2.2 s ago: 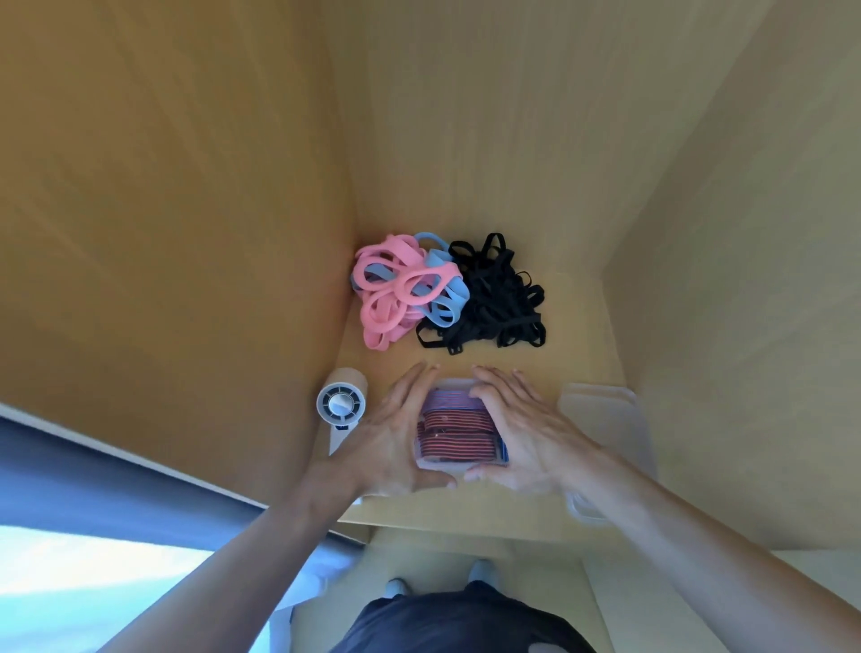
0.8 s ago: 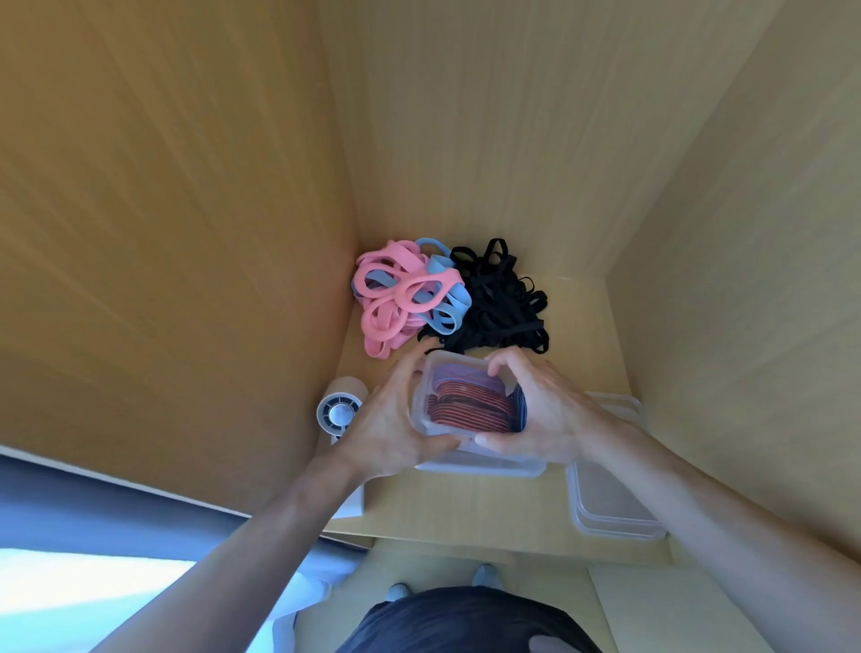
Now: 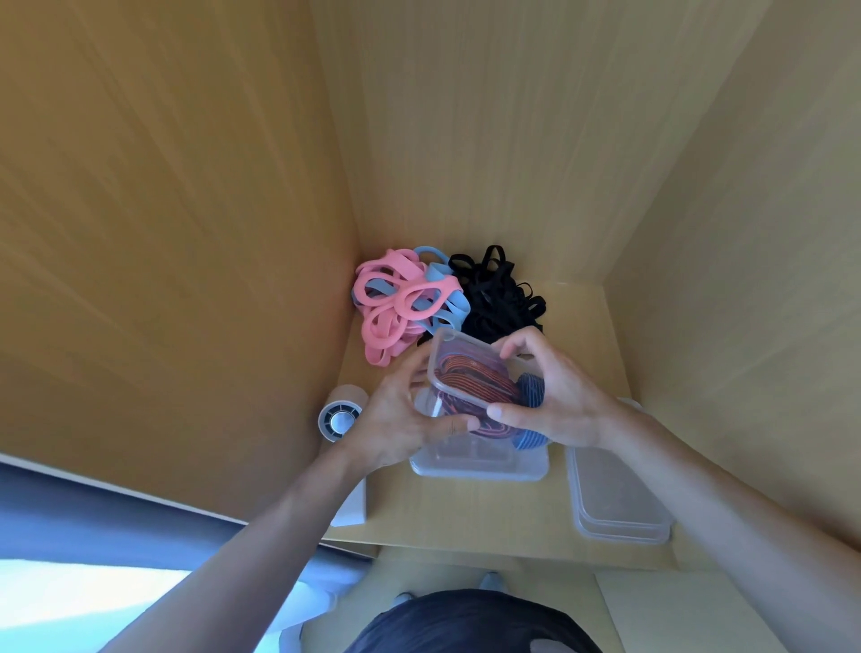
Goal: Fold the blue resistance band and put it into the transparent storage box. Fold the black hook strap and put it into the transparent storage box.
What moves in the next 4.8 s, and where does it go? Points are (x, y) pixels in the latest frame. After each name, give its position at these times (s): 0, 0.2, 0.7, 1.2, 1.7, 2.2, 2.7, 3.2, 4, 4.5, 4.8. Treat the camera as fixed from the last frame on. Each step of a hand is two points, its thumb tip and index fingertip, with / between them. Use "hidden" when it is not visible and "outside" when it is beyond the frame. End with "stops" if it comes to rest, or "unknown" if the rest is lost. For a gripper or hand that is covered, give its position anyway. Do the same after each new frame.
transparent box of striped bands: (484, 390) (490, 390) (494, 382) (487, 367) (506, 383) (533, 382) (577, 329) (616, 293) stops
left hand: (477, 421)/(455, 341) (475, 418)/(457, 337) (478, 388)/(462, 327) (412, 331)/(449, 337) (443, 319)/(469, 347) (462, 320)/(485, 349) (444, 309)/(466, 322) (412, 378)/(434, 374) (411, 389)/(435, 383) (361, 396)/(382, 388) (361, 412)/(384, 405)
right hand: (487, 407)/(503, 360) (491, 400)/(504, 363) (491, 385)/(484, 350) (542, 321)/(529, 311) (552, 337)/(520, 361) (572, 347)/(536, 360) (634, 338)/(585, 345) (623, 325)/(602, 325) (623, 375)/(614, 357) (520, 354)/(507, 356) (510, 344)/(510, 334)

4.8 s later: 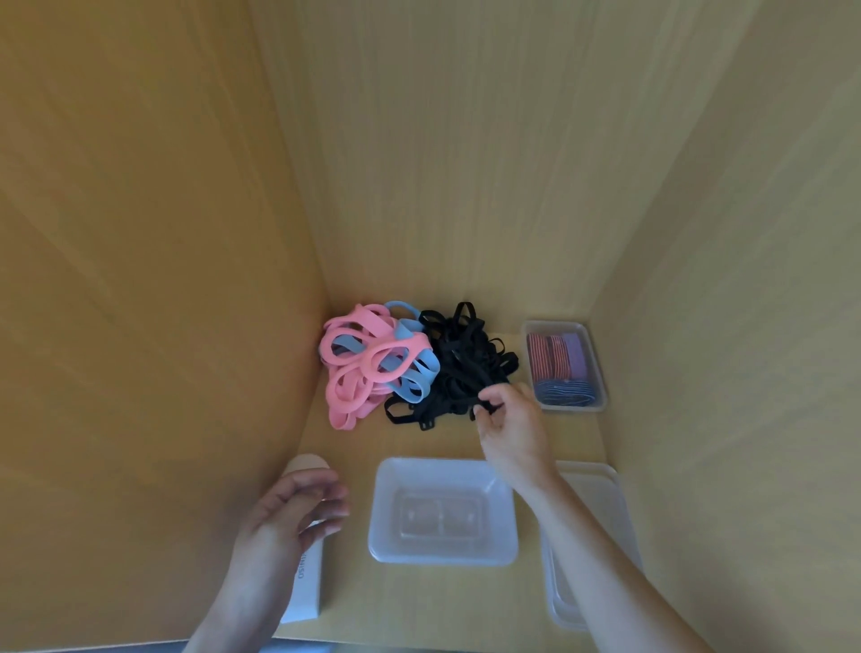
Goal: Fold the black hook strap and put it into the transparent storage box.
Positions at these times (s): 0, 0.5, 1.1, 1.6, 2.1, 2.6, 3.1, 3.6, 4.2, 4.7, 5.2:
black hook strap: hidden (482, 371) (516, 341) (521, 237) (522, 222) (497, 251) (497, 275) (530, 300) (539, 286) (518, 275) (574, 249)
left hand: (313, 493)/(337, 487) (337, 477)/(358, 471) (463, 409)/(464, 385) (524, 379)/(501, 342) (482, 238)/(515, 243) (470, 199)/(500, 199) (460, 187)/(475, 203) (489, 228)/(487, 226) (481, 155)/(482, 166) (520, 90)/(516, 119) outside/(546, 31)
right hand: (478, 410)/(477, 398) (477, 367)/(481, 386) (543, 287)/(549, 287) (576, 140)/(548, 131) (615, 185)/(599, 155) (528, 282)/(533, 270) (534, 296)/(528, 301) (581, 262)/(562, 267) (569, 278)/(546, 283) (564, 292)/(558, 280) (540, 195)/(535, 208)

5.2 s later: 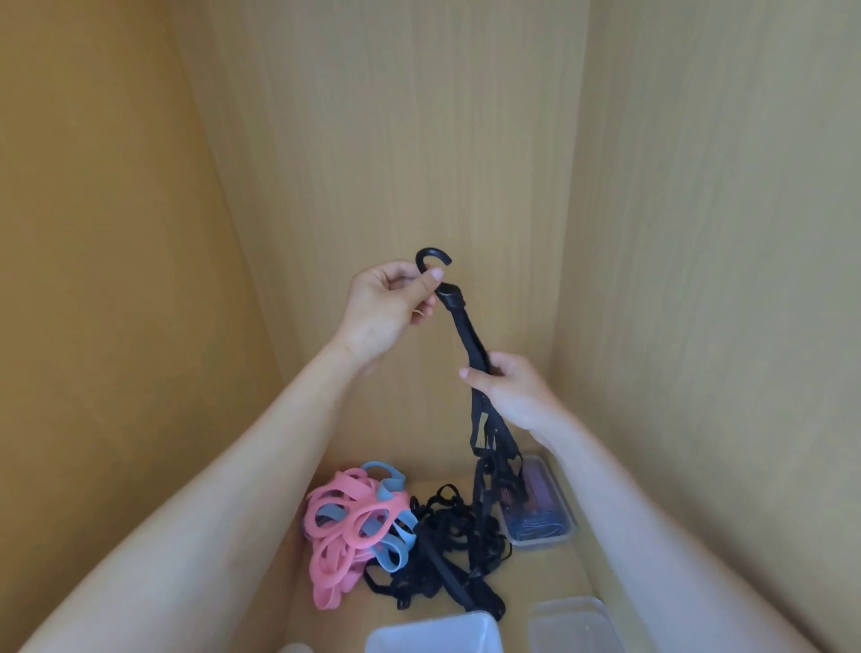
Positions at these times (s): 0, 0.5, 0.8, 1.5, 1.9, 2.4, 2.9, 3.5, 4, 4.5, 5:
black hook strap: (487, 404) (484, 366) (472, 368) (425, 334) (418, 342) (422, 328) (409, 327) (441, 295) (433, 330) (417, 343) (435, 324)
left hand: (440, 273)/(433, 289) (371, 194)/(371, 206) (357, 194)/(363, 203) (356, 189)/(372, 191) (441, 252)/(413, 271) (417, 243)/(414, 237) (458, 300)/(422, 301) (387, 299)/(379, 313) (314, 293)/(334, 274) (393, 158)/(417, 172) (412, 159)/(426, 113)
right hand: (459, 369)/(459, 377) (465, 380)/(465, 379) (479, 401)/(481, 395) (497, 312)/(485, 315) (496, 277)/(460, 248) (484, 300)/(468, 262) (475, 286)/(464, 294) (541, 262)/(554, 280) (570, 265)/(571, 282) (453, 294)/(456, 322) (405, 122)/(405, 116)

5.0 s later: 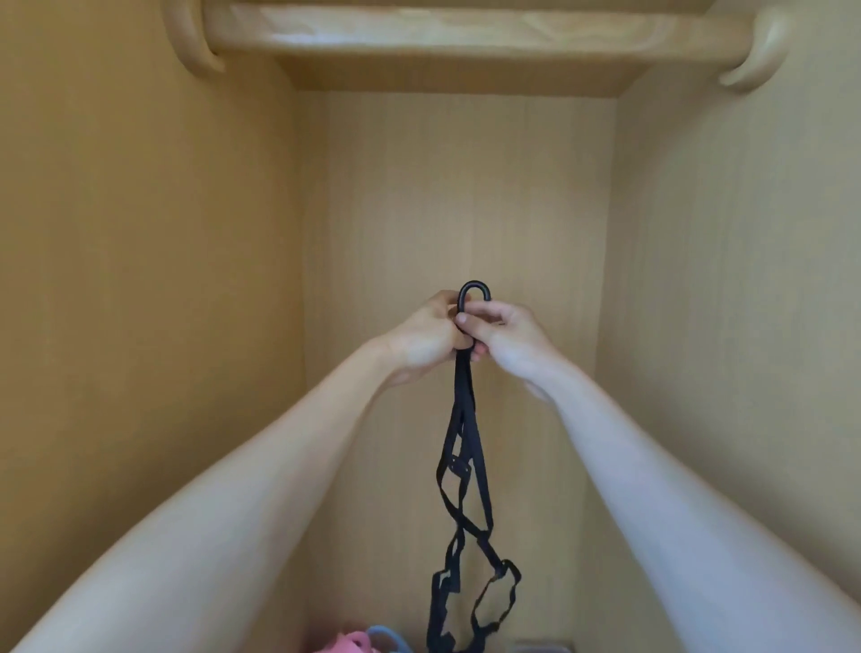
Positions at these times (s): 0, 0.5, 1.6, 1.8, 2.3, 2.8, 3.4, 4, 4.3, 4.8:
black hook strap: (467, 485) (445, 434) (460, 411) (454, 406) (460, 410) (478, 399) (473, 392) (445, 433) (441, 428) (484, 405)
left hand: (460, 344)/(474, 310) (474, 312)/(481, 331) (466, 346)/(467, 348) (457, 345)/(461, 334) (472, 356)/(508, 398) (505, 433)/(470, 453) (443, 439)/(428, 435) (440, 385)/(439, 395) (455, 424)/(443, 413) (450, 464)/(439, 461)
right hand: (458, 319)/(458, 311) (493, 234)/(500, 237) (522, 187)/(525, 189) (513, 185)/(515, 189) (532, 169)/(537, 170) (593, 153)/(594, 155) (623, 198)/(620, 203) (421, 385)/(452, 393) (432, 414)/(468, 401) (533, 357)/(551, 349)

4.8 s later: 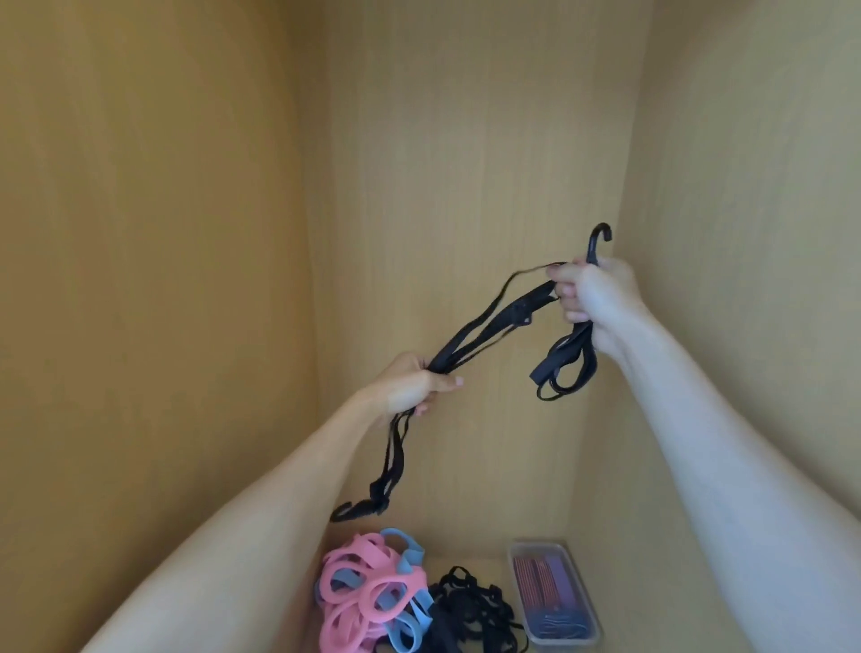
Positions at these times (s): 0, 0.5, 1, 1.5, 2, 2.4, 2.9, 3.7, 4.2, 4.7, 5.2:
black hook strap: (498, 327) (528, 318) (541, 310) (545, 315) (525, 308) (517, 389) (494, 429) (479, 447) (472, 459) (501, 472) (492, 474)
left hand: (463, 384)/(452, 382) (409, 427)/(385, 444) (374, 471)/(368, 489) (404, 446)/(393, 468) (382, 473)/(379, 483) (385, 455)/(387, 453) (425, 413)/(452, 358) (436, 347)/(445, 380) (438, 349)/(441, 355) (456, 323)/(471, 368) (437, 332)/(458, 360)
right hand: (550, 278)/(569, 270) (594, 264)/(618, 253) (618, 237)/(652, 223) (618, 252)/(637, 236) (583, 224)/(614, 212) (559, 338)/(563, 339) (524, 383)/(523, 395) (511, 384)/(520, 401) (509, 377)/(496, 404) (457, 375)/(451, 396) (454, 391)/(455, 407)

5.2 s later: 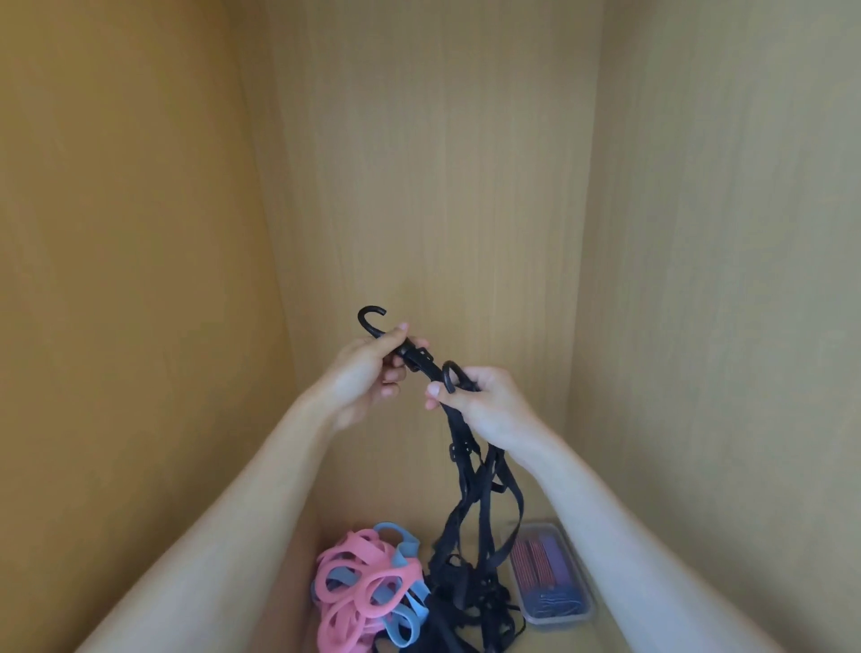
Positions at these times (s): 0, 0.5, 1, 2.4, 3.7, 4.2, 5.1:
black hook strap: (471, 464) (482, 463) (524, 463) (451, 414) (491, 437) (512, 437) (477, 430)
left hand: (406, 324)/(430, 351) (426, 338)/(434, 354) (427, 415)/(440, 399) (438, 294)/(444, 278) (431, 344)/(446, 340) (442, 338)/(446, 357) (437, 314)/(446, 311)
right hand: (427, 384)/(430, 399) (437, 404)/(450, 405) (462, 406)/(472, 406) (454, 305)/(424, 340) (467, 360)/(463, 380) (471, 382)/(470, 390) (458, 361)/(470, 340)

